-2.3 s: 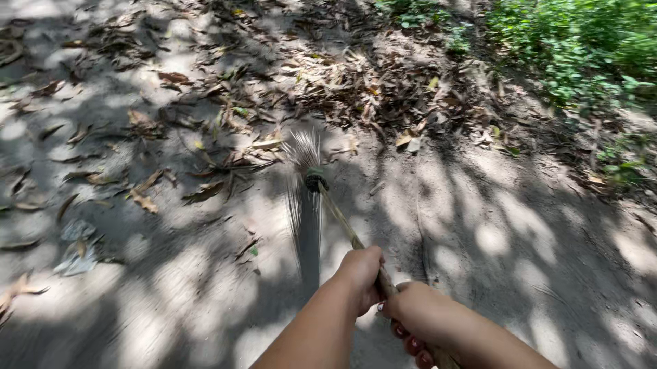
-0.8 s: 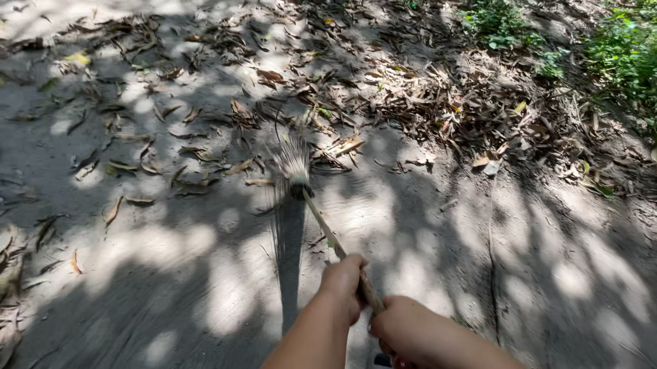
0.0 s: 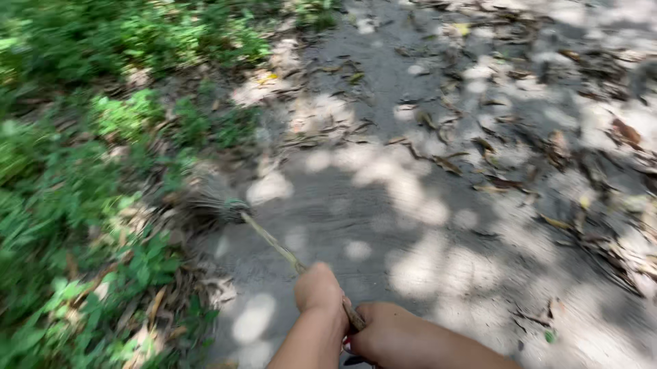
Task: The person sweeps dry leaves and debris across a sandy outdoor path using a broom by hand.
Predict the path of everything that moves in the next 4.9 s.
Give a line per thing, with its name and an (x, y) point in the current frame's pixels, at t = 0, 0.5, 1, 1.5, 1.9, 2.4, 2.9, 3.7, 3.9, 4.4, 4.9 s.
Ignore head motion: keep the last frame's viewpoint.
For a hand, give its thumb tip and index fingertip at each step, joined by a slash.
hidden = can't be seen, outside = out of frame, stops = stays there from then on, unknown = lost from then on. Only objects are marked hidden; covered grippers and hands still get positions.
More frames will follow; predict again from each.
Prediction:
stick broom with wooden handle: (265, 236) (440, 154) (418, 172) (404, 117) (461, 125) (299, 198) (312, 105) (432, 115) (345, 125) (266, 79) (454, 75)
left hand: (324, 278)/(330, 283) (478, 196)/(477, 203) (442, 203)/(445, 212) (439, 149)/(438, 157) (481, 168)/(484, 171) (347, 235)/(349, 242) (347, 150)/(354, 154) (451, 150)/(453, 158) (370, 162)/(373, 165) (305, 119)/(311, 119) (464, 116)/(463, 123)
right hand: (351, 348)/(354, 349) (490, 246)/(499, 249) (482, 237)/(472, 233) (483, 187)/(472, 189) (516, 184)/(509, 187) (391, 241)/(380, 248) (392, 157)/(400, 162) (454, 154)/(449, 170) (377, 174)/(373, 183) (328, 125)/(322, 130) (453, 151)/(449, 155)

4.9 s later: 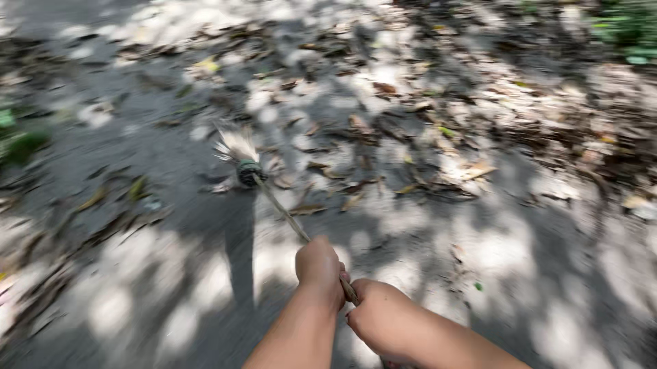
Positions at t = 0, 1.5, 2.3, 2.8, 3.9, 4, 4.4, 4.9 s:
stick broom with wooden handle: (279, 208) (367, 227) (55, 359) (240, 162) (86, 154) (115, 137) (200, 150) (37, 354)
left hand: (322, 238)/(328, 249) (404, 269)/(408, 278) (156, 340)/(183, 331) (284, 182)/(286, 190) (159, 159)/(167, 161) (184, 146)/(192, 147) (247, 162)/(251, 165) (154, 326)/(166, 324)
right hand: (361, 318)/(353, 310) (429, 334)/(423, 326) outside (308, 236)/(310, 226) (191, 168)/(213, 173) (208, 156)/(228, 163) (261, 191)/(272, 192) (203, 365)/(205, 363)

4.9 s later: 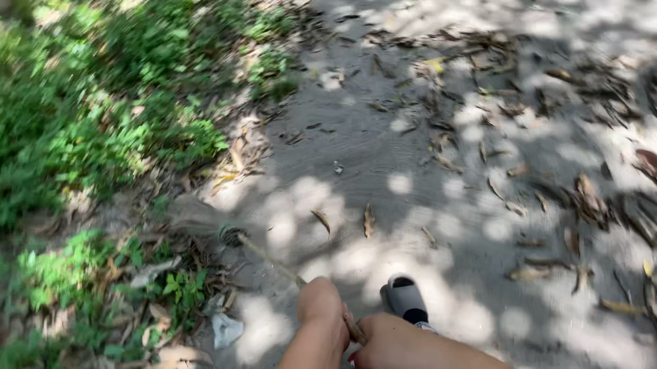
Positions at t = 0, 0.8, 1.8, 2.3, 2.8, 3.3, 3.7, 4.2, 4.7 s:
stick broom with wooden handle: (267, 257) outside outside outside hidden outside outside hidden outside
left hand: (325, 287)/(333, 293) outside outside outside unknown
right hand: (355, 359)/(351, 353) outside outside outside unknown

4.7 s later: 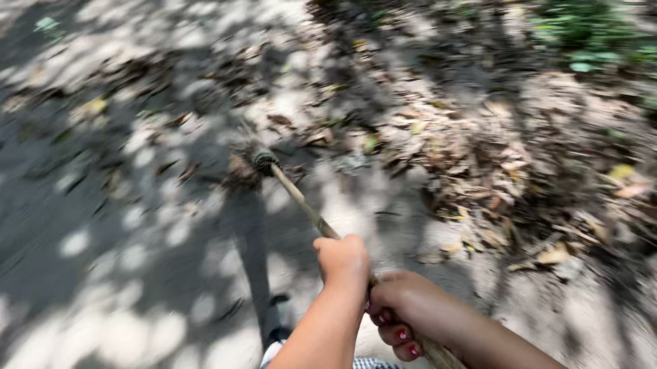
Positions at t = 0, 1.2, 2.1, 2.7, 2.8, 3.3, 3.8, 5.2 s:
stick broom with wooden handle: (304, 205) (433, 126) (237, 175) (449, 92) (433, 76) (193, 96) (119, 175) (145, 208)
left hand: (349, 240)/(332, 242) (455, 171)/(443, 170) (287, 214)/(261, 218) (460, 126)/(439, 125) (443, 101)/(416, 100) (234, 113)/(218, 122) (178, 197)/(164, 204) (212, 221)/(196, 236)
right hand: (373, 305)/(380, 305) (425, 201)/(422, 206) (287, 218)/(286, 221) (459, 143)/(470, 152) (451, 123)/(458, 127) (233, 127)/(241, 127) (154, 196)/(161, 195) (221, 234)/(220, 234)

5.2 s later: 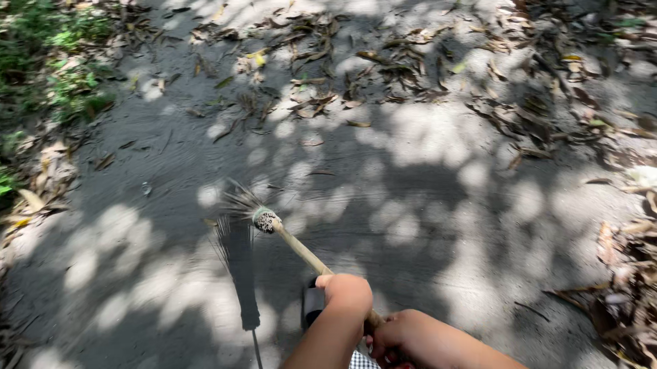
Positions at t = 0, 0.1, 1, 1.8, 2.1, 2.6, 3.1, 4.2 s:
stick broom with wooden handle: (299, 249) (325, 254) (523, 175) (195, 148) (238, 124) (412, 92) (334, 52) (219, 69)
left hand: (351, 283)/(329, 286) (371, 289)/(348, 289) (541, 243)/(514, 226) (240, 166)/(222, 176) (274, 147)/(262, 157) (424, 135)/(413, 135) (346, 92)/(341, 97) (242, 113)/(250, 121)
right hand: (375, 348)/(373, 344) (397, 358)/(394, 356) (534, 302)/(545, 312) (246, 192)/(258, 195) (277, 161)/(289, 164) (394, 144)/(398, 151) (310, 97)/(312, 103) (193, 128)/(198, 129)

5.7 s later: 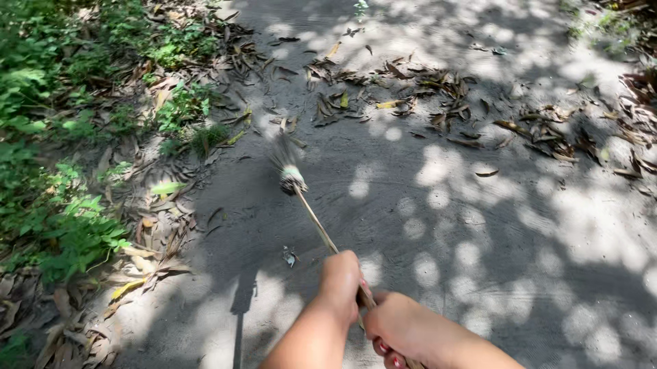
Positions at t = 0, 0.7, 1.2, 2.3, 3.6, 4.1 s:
stick broom with wooden handle: (319, 228) (276, 204) (512, 151) (466, 102) (426, 75) (504, 29)
left hand: (355, 263)/(356, 268) (318, 240)/(330, 247) (522, 202)/(525, 207) (477, 147)/(478, 156) (450, 106)/(456, 112) (514, 62)/(516, 70)
right hand: (370, 328)/(362, 326) (351, 310)/(348, 305) (538, 237)/(542, 245) (521, 166)/(515, 166) (480, 118)/(473, 118) (572, 66)/(565, 68)

